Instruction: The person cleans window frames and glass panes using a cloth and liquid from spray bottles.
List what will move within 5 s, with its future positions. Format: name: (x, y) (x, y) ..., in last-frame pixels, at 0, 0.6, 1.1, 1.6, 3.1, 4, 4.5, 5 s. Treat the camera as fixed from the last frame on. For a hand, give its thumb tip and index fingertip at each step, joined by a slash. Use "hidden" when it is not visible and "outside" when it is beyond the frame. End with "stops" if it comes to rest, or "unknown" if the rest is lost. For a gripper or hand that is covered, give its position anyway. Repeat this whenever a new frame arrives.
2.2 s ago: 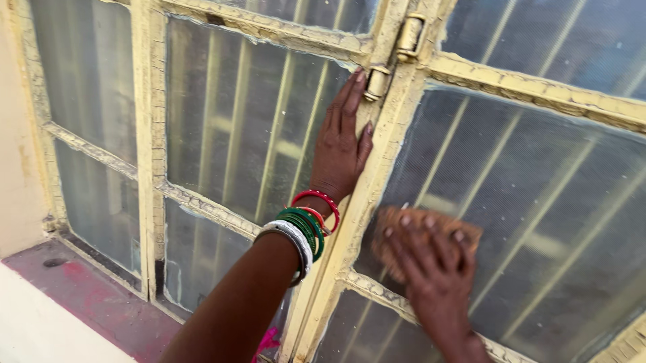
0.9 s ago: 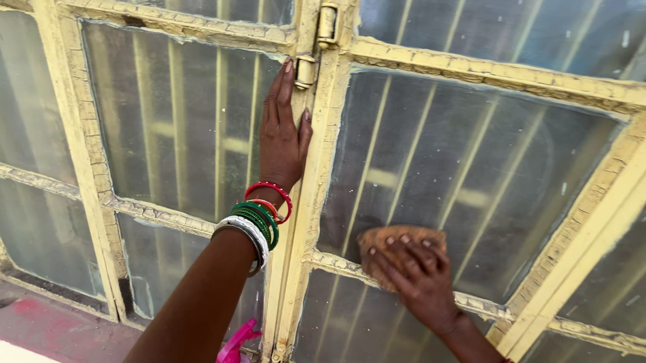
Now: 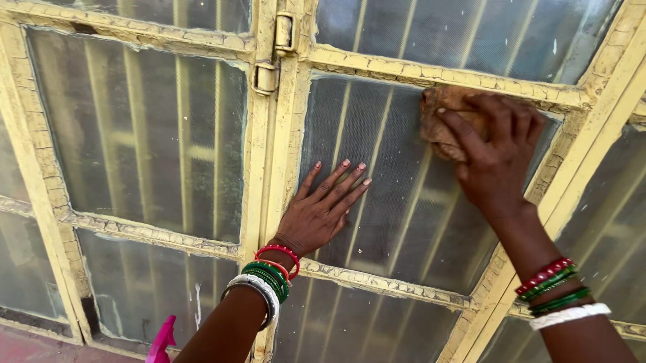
brown cleaning cloth: (469, 121) (417, 278) (498, 144) (440, 302) (457, 268) (478, 108) (467, 99) (330, 83)
left hand: (346, 211)/(368, 180) (346, 212)/(370, 184) (346, 211)/(370, 183) (350, 230)/(372, 197) (341, 272)/(366, 245) (312, 170)/(335, 141) (318, 171)/(338, 146) (295, 156)/(305, 129)
right hand: (460, 142)/(448, 115) (417, 288)/(393, 276) (471, 153)/(472, 139) (441, 316)/(418, 293) (455, 286)/(448, 264) (454, 123)/(466, 89) (443, 119)/(480, 79) (320, 87)/(305, 57)

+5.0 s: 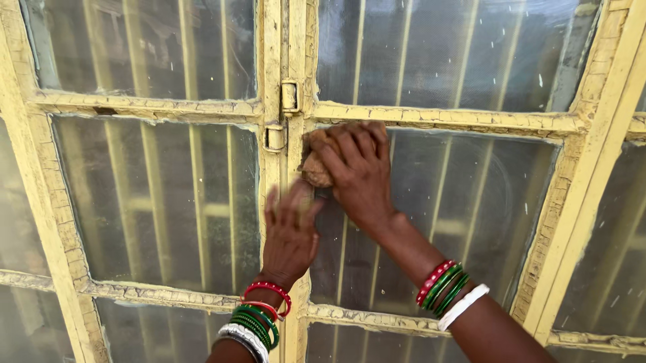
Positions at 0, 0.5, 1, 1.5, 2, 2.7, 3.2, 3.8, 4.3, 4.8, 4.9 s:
brown cleaning cloth: (338, 154) (335, 239) (372, 324) (499, 261) (439, 311) (348, 289) (401, 171) (513, 235) (526, 134) (350, 118) (344, 119)
left hand: (313, 219)/(321, 195) (292, 236)/(297, 227) (309, 252)/(316, 226) (307, 254)/(318, 225) (307, 257)/(316, 227) (315, 256)/(313, 226) (313, 255)/(312, 226) (337, 189)/(349, 161) (343, 169)/(355, 137) (333, 165)/(338, 128) (335, 166)/(338, 128)
right hand: (330, 158)/(316, 137) (331, 260)/(314, 238) (371, 353)/(357, 329) (471, 264)/(517, 249) (427, 326)/(418, 304) (331, 311)/(318, 291) (402, 191)/(386, 174) (496, 249)/(503, 220) (512, 157)/(526, 129) (329, 154)/(333, 131) (335, 157)/(336, 137)

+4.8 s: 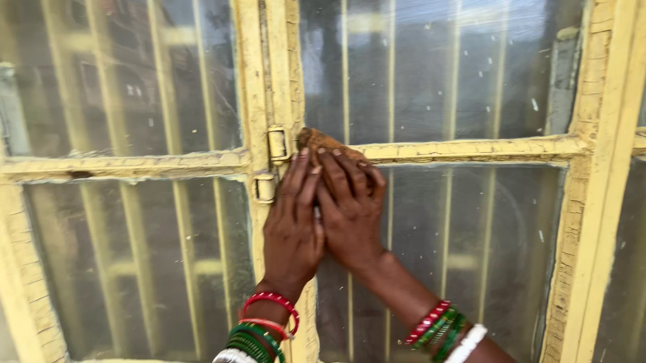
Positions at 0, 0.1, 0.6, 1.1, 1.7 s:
brown cleaning cloth: (331, 153) (325, 155) (529, 169) (518, 269) (419, 188)
right hand: (312, 196)/(313, 169) (320, 198)/(317, 175) (514, 198)/(505, 166) (504, 294)/(508, 262) (405, 215)/(418, 173)

